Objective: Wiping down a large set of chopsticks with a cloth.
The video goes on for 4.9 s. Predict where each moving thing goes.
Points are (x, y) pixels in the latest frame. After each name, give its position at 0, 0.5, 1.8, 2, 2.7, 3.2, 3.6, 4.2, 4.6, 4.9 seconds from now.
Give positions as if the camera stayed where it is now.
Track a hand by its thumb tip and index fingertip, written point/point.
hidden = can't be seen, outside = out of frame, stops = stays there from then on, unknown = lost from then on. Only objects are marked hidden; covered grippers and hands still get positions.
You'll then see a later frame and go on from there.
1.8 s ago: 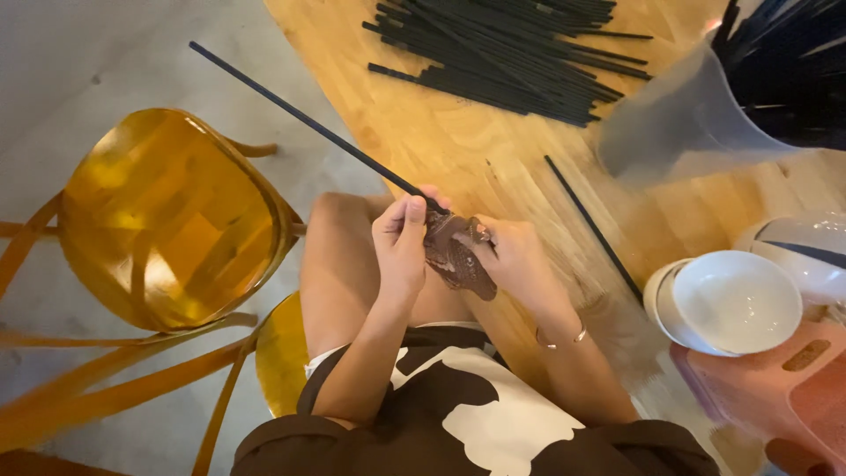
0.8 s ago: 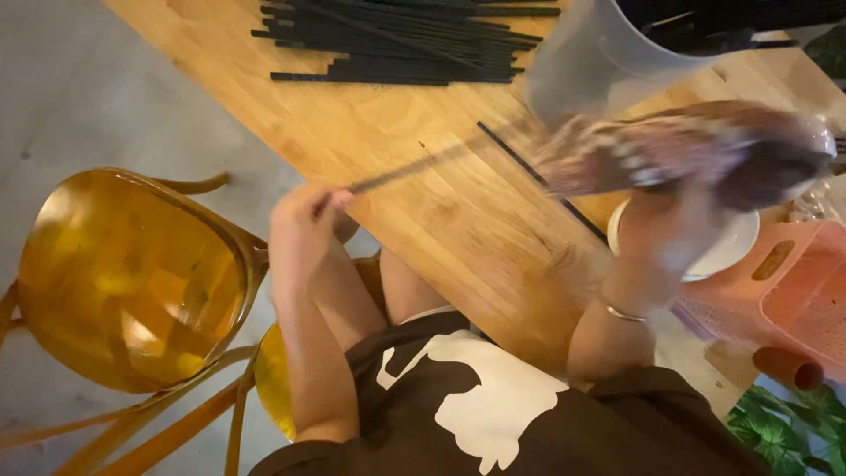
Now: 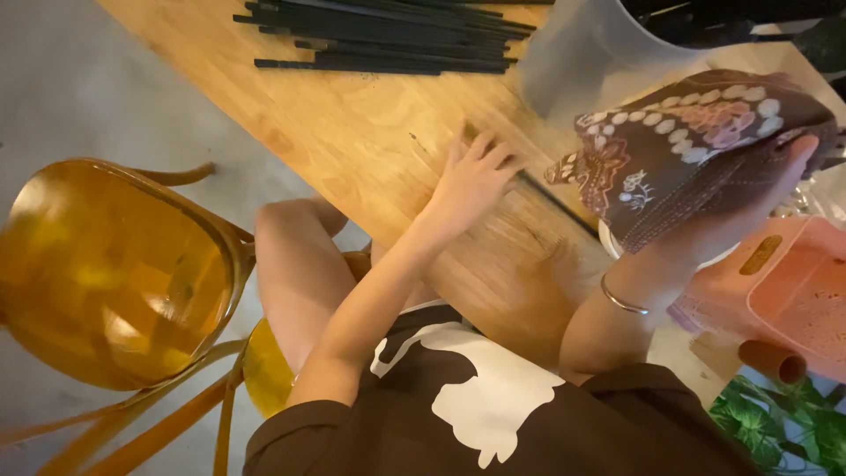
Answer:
brown patterned cloth: (694, 148) (472, 144) (516, 170) (604, 155) (495, 195) (707, 146) (665, 111) (653, 120) (645, 116) (656, 110)
black chopstick: (535, 182) (422, 121) (615, 121) (535, 176) (554, 176) (410, 126) (335, 69) stops
left hand: (513, 179)/(522, 158) (440, 137)/(452, 124) (433, 229)/(442, 231) (391, 207)/(394, 225) (375, 220)/(387, 236) (307, 167)/(307, 162) (427, 162)/(429, 142) outside outside outside
right hand: (804, 159)/(786, 101) (477, 170)/(474, 142) (531, 150)/(524, 143) (655, 125)/(636, 115) (511, 174)/(476, 159) (755, 132)/(735, 105) (701, 115)/(701, 72) (776, 125)/(715, 100) (732, 114)/(706, 89) (696, 133)/(679, 96)

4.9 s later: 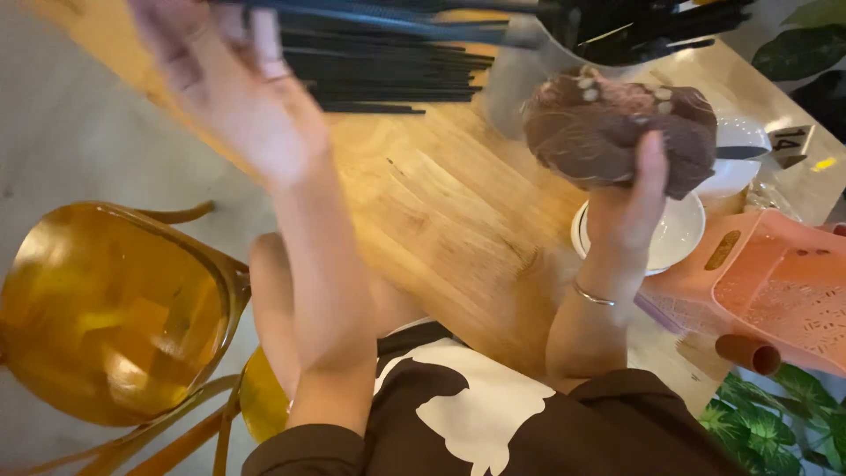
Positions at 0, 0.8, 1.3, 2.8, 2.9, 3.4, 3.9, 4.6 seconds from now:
brown patterned cloth: (619, 130) (418, 207) (469, 156) (405, 200) (411, 201) (545, 137) (557, 149) (514, 150)
small bunch of black chopsticks: (383, 19) (399, 156) (545, 108) (444, 120) (470, 123) (498, 172) (488, 192) (460, 188)
left hand: (204, 12)/outside (391, 125)/(388, 91) (397, 214)/(401, 191) (399, 222)/(412, 228) (399, 225)/(407, 236) (368, 233)/(373, 256) (351, 254)/(353, 273) (330, 256)/(335, 278)
right hand: (657, 148)/(639, 115) (415, 220)/(397, 203) (481, 160)/(482, 138) (408, 211)/(400, 195) (432, 193)/(424, 178) (570, 142)/(563, 126) (574, 159)/(594, 122) (520, 166)/(529, 149)

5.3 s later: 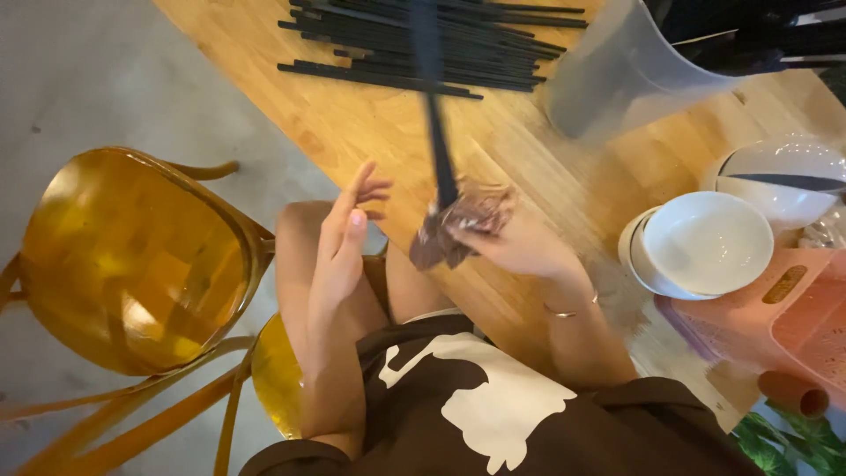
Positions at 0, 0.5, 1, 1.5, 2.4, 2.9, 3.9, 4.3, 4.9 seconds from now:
brown patterned cloth: (460, 222) (433, 233) (502, 163) (411, 236) (531, 159) (533, 164) (647, 135) (721, 127) (726, 88)
small bunch of black chopsticks: (435, 119) (272, 186) (251, 187) (261, 185) (539, 158) (517, 174) (430, 112) (438, 97) (390, 62)
left hand: (369, 211)/(375, 168) (318, 203)/(320, 190) (277, 200)/(275, 188) (305, 197)/(303, 185) (429, 239)/(438, 243) (400, 240)/(400, 245) (440, 129)/(407, 60) (424, 88)/(413, 48) (396, 118)/(404, 130)
right hand: (448, 230)/(447, 228) (410, 241)/(414, 247) (513, 168)/(503, 152) (416, 246)/(409, 240) (547, 149)/(558, 126) (536, 168)/(566, 141) (669, 121)/(714, 106) (767, 135)/(790, 118) (685, 66)/(725, 58)

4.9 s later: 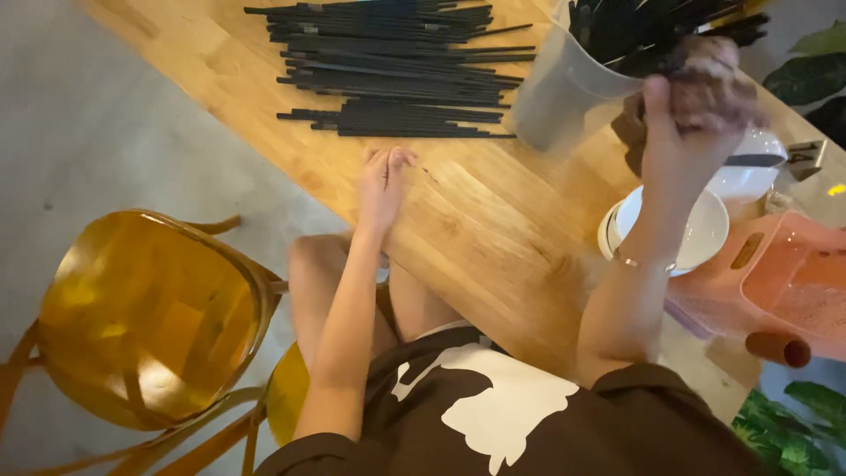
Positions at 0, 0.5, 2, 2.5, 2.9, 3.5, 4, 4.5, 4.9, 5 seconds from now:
brown patterned cloth: (694, 99) (769, 51) (573, 138) (399, 189) (440, 164) (430, 152) (477, 134) (512, 130) (511, 130) (432, 161)
black chopstick: hidden hidden (356, 57) (349, 69) (347, 60) (477, 73) (353, 47) (320, 53) (305, 71) (321, 72)
black chopstick: hidden hidden outside (433, 54) (373, 52) (492, 76) (460, 138) (433, 161) (425, 167) (467, 146)
left hand: (401, 153)/(408, 163) (405, 160)/(403, 146) (370, 155)/(385, 172) (389, 176)/(397, 161) (390, 160)/(399, 161) (402, 174)/(408, 172) (360, 161)/(367, 169) (354, 162)/(360, 173) (346, 162)/(354, 181) (347, 163)/(360, 172)
right hand: (655, 84)/(689, 74) (727, 49)/(819, 13) (498, 131)/(515, 103) (410, 201)/(398, 189) (450, 169)/(435, 151) (428, 150)/(428, 133) (468, 141)/(466, 128) (545, 134)/(529, 112) (519, 122)/(499, 110) (459, 143)/(444, 141)

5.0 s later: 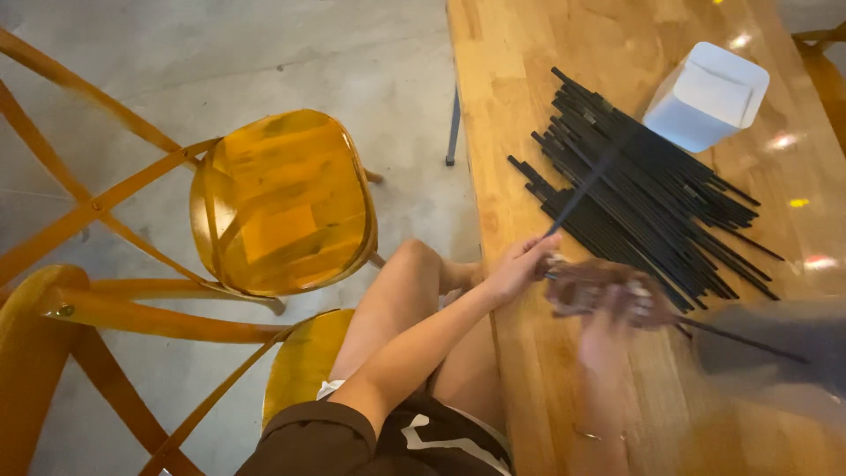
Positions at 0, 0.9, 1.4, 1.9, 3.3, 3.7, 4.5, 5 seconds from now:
brown patterned cloth: (608, 291) (558, 293) (574, 342) (630, 287) outside outside (780, 336) (671, 308)
black chopstick: (598, 169) (555, 174) (500, 154) (585, 185) (574, 180) (568, 178) (685, 317) (747, 326)
black chopstick: (674, 317) (611, 277) (541, 230) (616, 291) (646, 258) stops
left hand: (551, 239)/(552, 252) (553, 245)/(554, 247) (530, 228)/(520, 229) (561, 249)/(562, 252) (572, 241)/(569, 243) (565, 245)/(562, 245) (593, 308)/(594, 301) (586, 301)/(584, 301)
right hand: (648, 300)/(631, 285) (564, 288)/(558, 278) (570, 335)/(568, 352) (654, 283)/(642, 284) (800, 454)/(751, 396) (741, 346)/(717, 309) (844, 329)/(775, 361) (659, 295)/(651, 318)

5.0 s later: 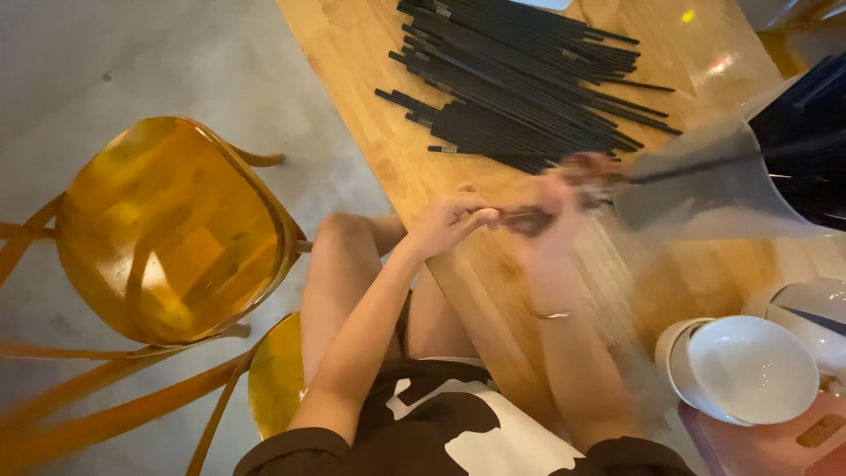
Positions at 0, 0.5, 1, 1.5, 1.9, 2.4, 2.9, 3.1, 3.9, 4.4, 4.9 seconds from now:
brown patterned cloth: (566, 192) (736, 246) (535, 208) (777, 268) (803, 288) (810, 285) (769, 252) (750, 236) (683, 182) (645, 167) (556, 189)
black chopstick: (634, 180) (565, 201) (631, 206) (544, 198) (556, 189) stops
pair of black chopsticks: hidden hidden hidden hidden hidden hidden hidden (824, 290) (575, 188) (555, 129) (622, 163)
left hand: (497, 215)/(497, 216) (449, 173)/(457, 195) (476, 196)/(477, 209) (422, 159)/(439, 175) (461, 170)/(463, 169) (515, 221)/(515, 169) (514, 215)/(512, 172) (512, 212)/(510, 168) (512, 227)/(519, 206) (498, 198)/(513, 193) (494, 213)/(498, 199)
right hand: (550, 184)/(555, 208) (787, 223)/(742, 259) (531, 185)/(527, 214) outside/(818, 274) outside/(829, 301) (839, 277)/(817, 249) unknown

